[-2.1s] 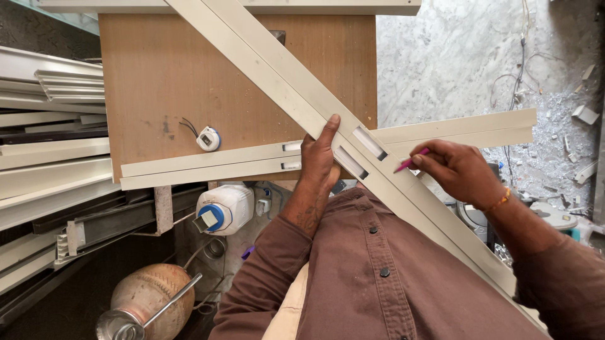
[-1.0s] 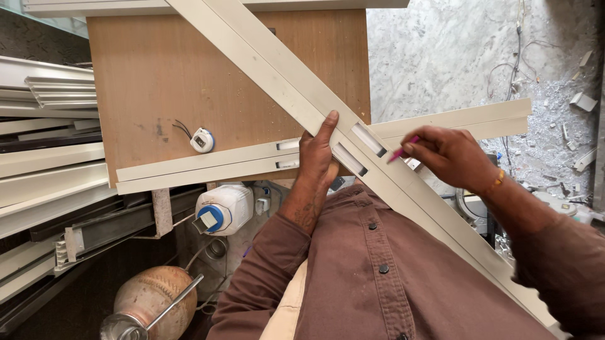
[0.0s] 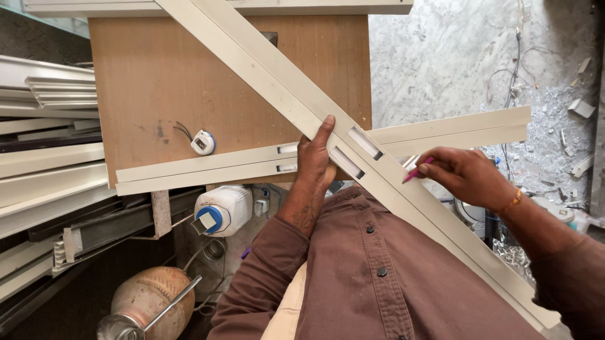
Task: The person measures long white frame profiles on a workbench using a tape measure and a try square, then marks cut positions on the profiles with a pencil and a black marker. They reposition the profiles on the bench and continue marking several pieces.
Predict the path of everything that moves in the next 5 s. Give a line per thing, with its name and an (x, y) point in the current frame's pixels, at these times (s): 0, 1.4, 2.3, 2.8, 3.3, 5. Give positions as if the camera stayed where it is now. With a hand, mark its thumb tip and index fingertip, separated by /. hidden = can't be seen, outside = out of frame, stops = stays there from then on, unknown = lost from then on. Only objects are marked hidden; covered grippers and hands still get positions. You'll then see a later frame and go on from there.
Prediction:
pink pencil: (417, 171) (499, 137) (339, 126) (309, 29) stops
long white slotted profile: (347, 162) (308, 152) (261, 108) (257, 105) (260, 101) (263, 101)
long white slotted profile: (365, 144) (320, 129) (258, 84) (262, 83) (266, 80) (266, 80)
left hand: (330, 120)/(330, 114) (281, 115)/(284, 109) (225, 79)/(237, 79) (233, 80)/(240, 85) (249, 77)/(264, 108) unknown
right hand: (420, 168)/(422, 164) (513, 141)/(513, 144) (334, 125)/(337, 120) (349, 171)/(353, 159) (460, 268)/(461, 264) outside

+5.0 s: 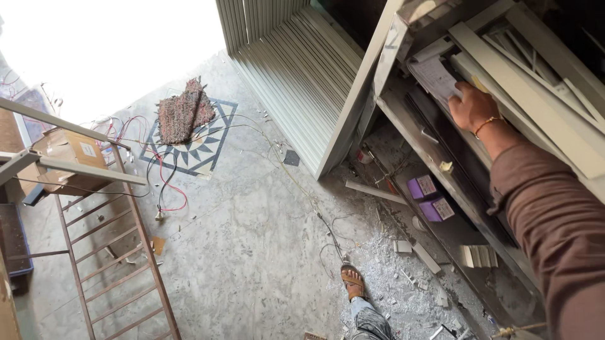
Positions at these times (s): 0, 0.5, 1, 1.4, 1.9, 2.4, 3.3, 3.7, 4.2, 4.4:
black marker: hidden hidden hidden hidden (454, 69) outside outside outside outside outside
long white slotted profile: (201, 84) (201, 84) (201, 84) (201, 84) (201, 84) (201, 84) (201, 84) (201, 84) outside outside
right hand: (445, 87)/(454, 75) (437, 77)/(450, 75) (454, 59)/(449, 43) (440, 70)/(456, 48) (450, 59)/(448, 67) outside outside outside outside outside

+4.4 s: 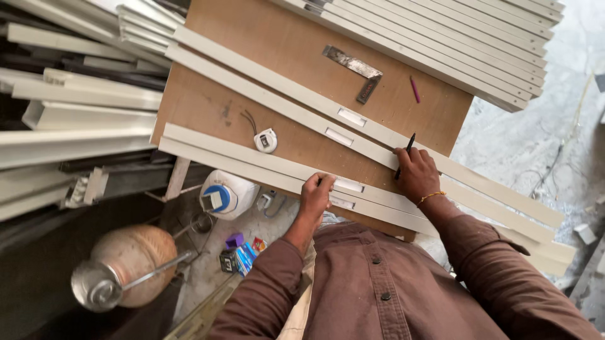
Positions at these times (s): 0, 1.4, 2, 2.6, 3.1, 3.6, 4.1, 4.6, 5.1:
black marker: (405, 156) (420, 144) (466, 193) (503, 170) (484, 166) (483, 162) (479, 162) (474, 162) (474, 162)
long white slotted profile: (339, 138) (334, 144) (354, 139) (410, 136) (414, 139) stops
left hand: (334, 176)/(332, 181) (331, 132)/(330, 148) (323, 110)/(345, 102) (396, 90)/(418, 85) (402, 93)/(422, 88) stops
right hand: (400, 166)/(394, 148) (403, 162)/(409, 134) (441, 202)/(444, 190) (468, 177)/(453, 165) (459, 172)/(451, 162) (476, 166)/(465, 162) (467, 166)/(459, 161) (461, 165)/(455, 161) (461, 165)/(455, 162)

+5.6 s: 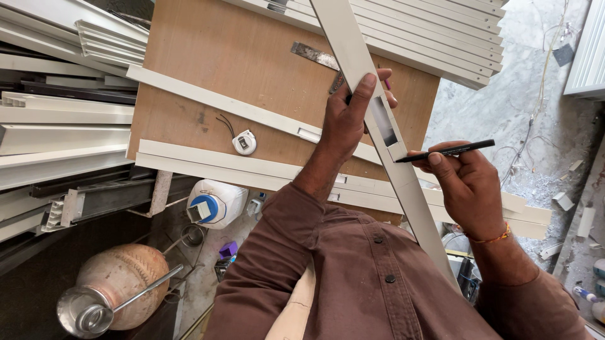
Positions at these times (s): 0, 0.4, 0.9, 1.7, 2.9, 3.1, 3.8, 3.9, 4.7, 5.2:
black marker: (445, 151) (445, 165) (445, 172) (442, 171) (411, 124) (409, 125) (430, 147) (481, 157) outside outside
long white slotted profile: (383, 121) (379, 118) (376, 119) (373, 119) (333, 103) (332, 104) (336, 98) stops
long white slotted profile: (310, 134) (310, 134) (310, 134) (310, 134) (310, 134) (310, 134) (333, 134) (356, 145) outside outside
left hand: (370, 76)/(388, 74) (364, 76)/(381, 74) (363, 75)/(379, 74) (358, 78)/(375, 77) (299, 104)/(313, 109) (289, 122)/(303, 125) (319, 148)/(312, 118) (319, 154)/(318, 111) (537, 303)/(521, 251) outside/(557, 302)
right hand: (434, 156)/(431, 152) (434, 170)/(430, 166) (435, 177)/(431, 172) (435, 176)/(429, 171) (397, 141)/(401, 119) (394, 139)/(398, 118) (418, 164)/(421, 148) (464, 177)/(471, 164) outside outside

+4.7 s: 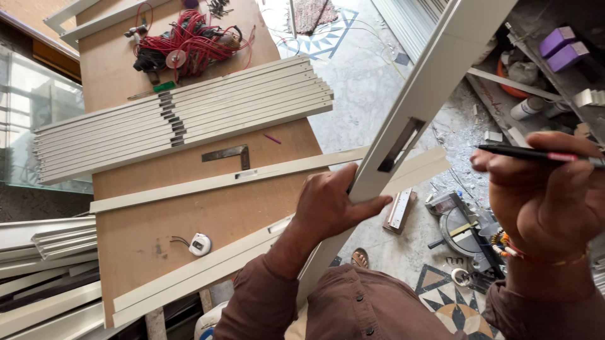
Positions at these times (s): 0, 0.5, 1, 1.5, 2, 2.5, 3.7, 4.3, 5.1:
black marker: (541, 155) outside (598, 159) outside outside outside outside outside outside
long white slotted profile: (402, 144) (469, 155) (463, 162) (465, 163) (468, 165) (471, 164) (488, 170) (486, 169) (482, 164)
left hand: (389, 201)/(364, 179) (447, 208)/(409, 194) (445, 212)/(411, 196) (446, 214)/(412, 199) (448, 215)/(413, 199) (451, 214)/(416, 196) (460, 216)/(427, 201) (459, 216)/(429, 199) (455, 211)/(421, 200)
right hand: (573, 167)/(530, 144) (587, 152)/(591, 142) (565, 156)/(551, 142) (569, 162)/(561, 147) (564, 165)/(560, 151) (578, 156)/(571, 144) outside outside outside

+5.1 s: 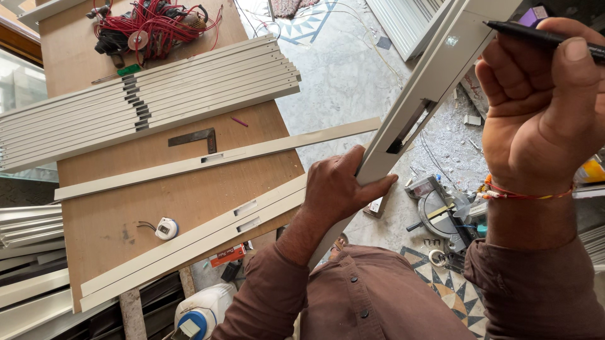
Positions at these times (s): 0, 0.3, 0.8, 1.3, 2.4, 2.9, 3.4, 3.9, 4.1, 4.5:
black marker: (550, 39) (553, 39) (552, 35) (553, 35) (499, 90) (475, 107) (472, 109) (511, 95) (397, 124) (317, 145)
long white slotted profile: (411, 127) (413, 126) (415, 125) (416, 124) (402, 121) (395, 122) (394, 122) (338, 75) (293, 136) (242, 200)
left hand: (395, 178)/(364, 169) (396, 177)/(366, 167) (398, 178)/(368, 167) (399, 176)/(369, 166) (387, 174)/(359, 163) (382, 174)/(354, 163) (381, 175)/(353, 164) (317, 143)/(297, 97) (263, 172)/(255, 141) (217, 221)/(217, 202)
right hand: (568, 63)/(544, 52) (566, 62)/(547, 54) (568, 63)/(548, 54) (568, 66)/(550, 53) (495, 94)/(481, 88) (473, 106)/(462, 99) (471, 109)/(461, 102) (493, 135)/(502, 105) (425, 154)/(445, 115) (322, 176)/(305, 147)

